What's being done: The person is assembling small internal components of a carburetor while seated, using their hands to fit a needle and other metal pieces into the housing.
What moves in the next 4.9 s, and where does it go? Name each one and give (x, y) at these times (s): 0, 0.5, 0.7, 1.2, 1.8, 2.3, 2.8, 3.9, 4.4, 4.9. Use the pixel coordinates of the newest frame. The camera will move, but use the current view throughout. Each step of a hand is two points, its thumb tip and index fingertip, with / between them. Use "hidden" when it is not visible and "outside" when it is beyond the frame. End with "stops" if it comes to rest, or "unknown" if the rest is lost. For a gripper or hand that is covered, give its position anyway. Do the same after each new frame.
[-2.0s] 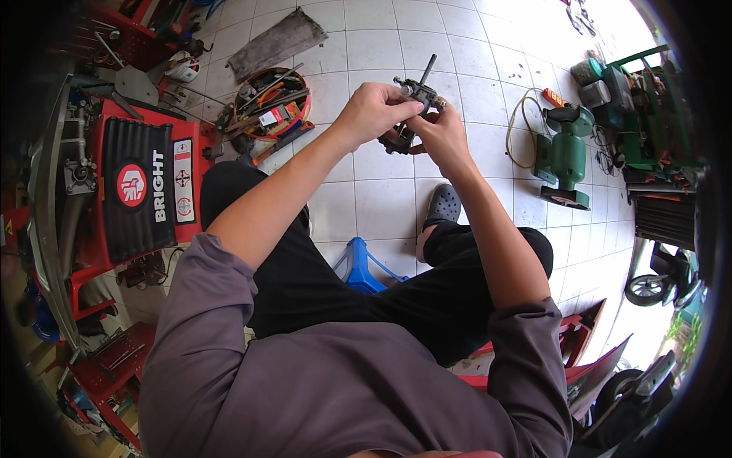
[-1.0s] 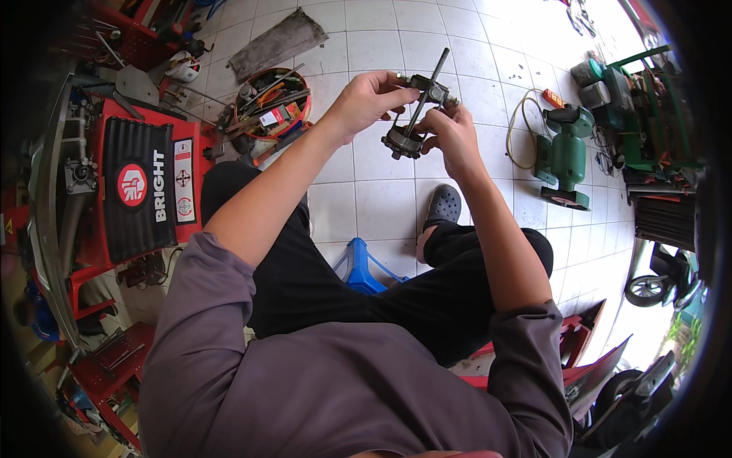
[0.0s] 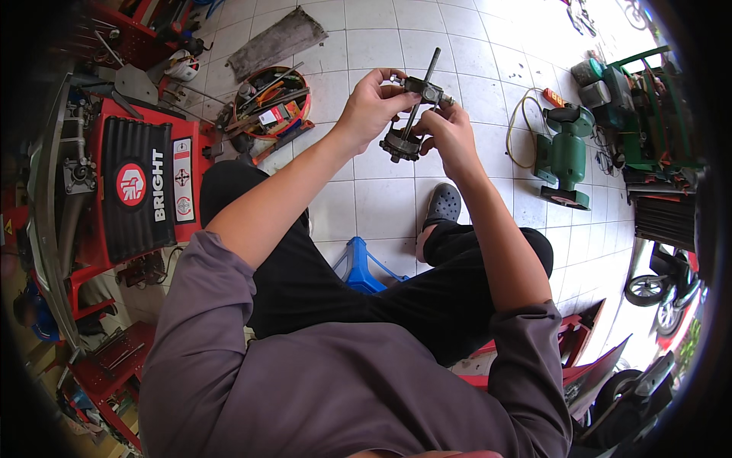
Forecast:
metal cage housing with threaded rod and side bolts: (413, 118) (412, 118) (417, 117) (416, 118) (422, 123) (422, 123) (422, 126) (394, 144) (393, 141) (390, 165)
left hand: (415, 95)/(408, 79) (411, 95)/(407, 79) (406, 87)/(411, 79) (402, 79)/(406, 79) (403, 87)/(408, 84) (404, 88)/(409, 82) (411, 90)/(410, 78) (382, 54)/(373, 80) (382, 56)/(356, 85) (430, 118)/(389, 136)
right hand: (422, 116)/(419, 106) (422, 116)/(420, 104) (427, 114)/(425, 102) (427, 114)/(425, 100) (421, 103)/(427, 103) (422, 101)/(428, 103) (417, 103)/(426, 103) (391, 139)/(404, 122) (389, 142)/(403, 117) (375, 178)/(370, 161)

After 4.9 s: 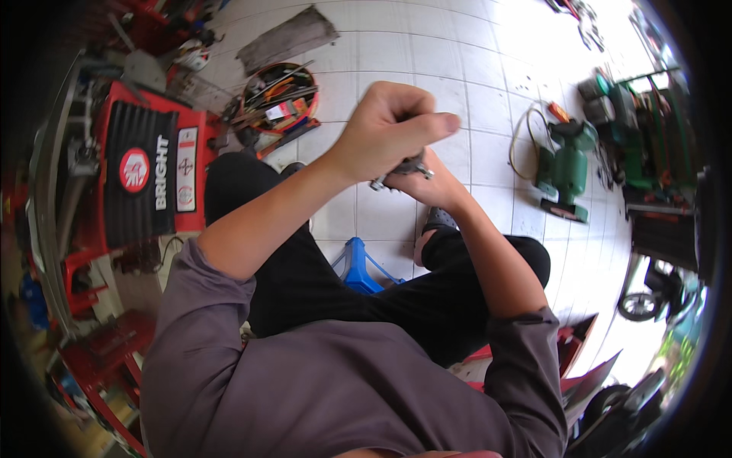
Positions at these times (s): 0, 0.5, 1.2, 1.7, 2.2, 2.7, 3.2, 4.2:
metal cage housing with threaded rod and side bolts: (403, 167) (313, 222) (180, 272) (210, 239) (421, 135) (425, 132) (417, 146) (419, 149)
small steel hex nut: hidden hidden hidden hidden (399, 31) (422, 62) (418, 72) (418, 75)
left hand: (448, 125)/(407, 139) (284, 170)/(270, 196) (52, 217)/(42, 206) (51, 220)/(47, 213) (387, 26)/(392, 22) (420, 60)/(418, 54) (418, 70)/(414, 64) (420, 75)/(415, 70)
right hand: (385, 179)/(381, 163) (328, 227)/(321, 207) (180, 283)/(167, 268) (209, 251)/(186, 236) (416, 120)/(398, 115) (421, 113)/(415, 126) (410, 131)/(407, 139) (409, 131)/(409, 144)

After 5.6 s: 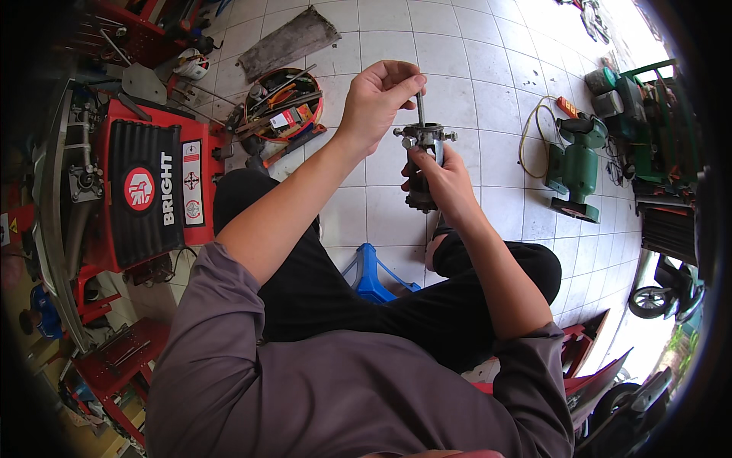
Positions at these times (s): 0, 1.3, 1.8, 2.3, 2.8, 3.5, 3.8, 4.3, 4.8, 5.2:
metal cage housing with threaded rod and side bolts: (423, 163) (424, 163) (423, 164) (421, 165) (412, 170) (431, 156) (423, 160) (418, 163) (435, 153) (416, 163)
small steel hex nut: (419, 82) (420, 83) (419, 83) (415, 86) (400, 97) (439, 80) (425, 87) (403, 98) (445, 83) (403, 101)
left hand: (421, 82)/(418, 73) (417, 82)/(418, 74) (419, 84)/(417, 76) (425, 87)/(414, 79) (430, 94)/(423, 91) (418, 79)/(421, 88) (428, 82)/(438, 93) (439, 91)/(443, 102) (411, 69)/(426, 85) (437, 93)/(445, 106)
right hand: (412, 146)/(412, 154) (412, 146)/(412, 154) (411, 147)/(411, 155) (408, 150)/(409, 157) (399, 157)/(401, 166) (416, 143)/(417, 149) (409, 149)/(413, 156) (402, 160)/(407, 169) (419, 149)/(418, 153) (399, 164)/(404, 168)

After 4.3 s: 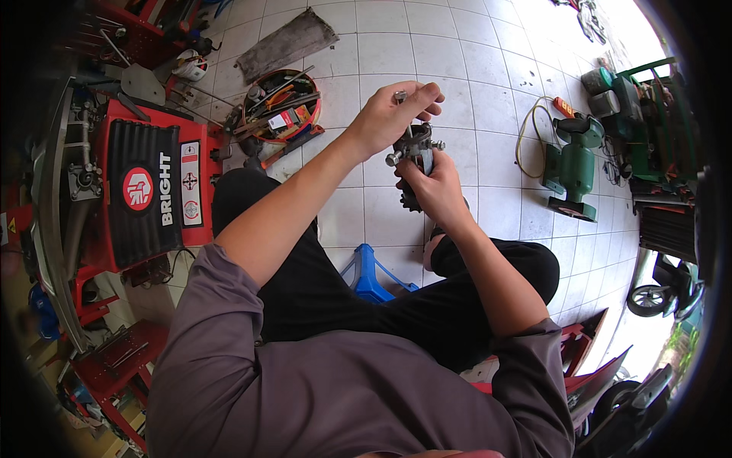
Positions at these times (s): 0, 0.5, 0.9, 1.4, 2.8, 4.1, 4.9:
metal cage housing with threaded rod and side bolts: (414, 161) (431, 151) (412, 162) (425, 156) (428, 154) stops
small steel hex nut: (399, 97) (440, 83) (399, 100) (430, 93) (433, 96) (440, 104) (436, 102)
left hand: (435, 90)/(438, 101) (406, 69)/(422, 84) (433, 91)/(440, 105) (421, 81)/(434, 92) (414, 78)/(425, 86) (432, 99)/(439, 106) (423, 89)/(434, 102)
right hand: (398, 159)/(404, 168) (415, 147)/(414, 152) (395, 162)/(400, 167) (409, 150)/(411, 157) stops

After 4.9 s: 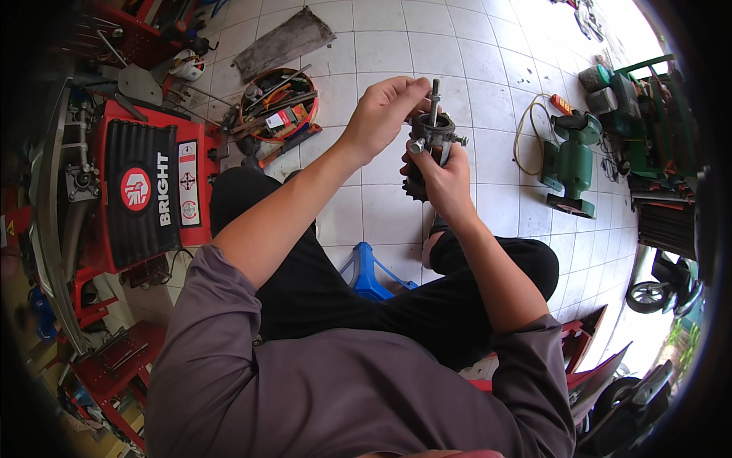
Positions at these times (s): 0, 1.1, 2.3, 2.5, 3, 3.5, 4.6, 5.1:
left hand: (421, 86)/(433, 99) (426, 91)/(437, 105) (430, 94)/(435, 102) (435, 100)/(436, 103) (423, 87)/(433, 97) (422, 86)/(435, 100) (425, 91)/(433, 101) (436, 101)/(435, 104)

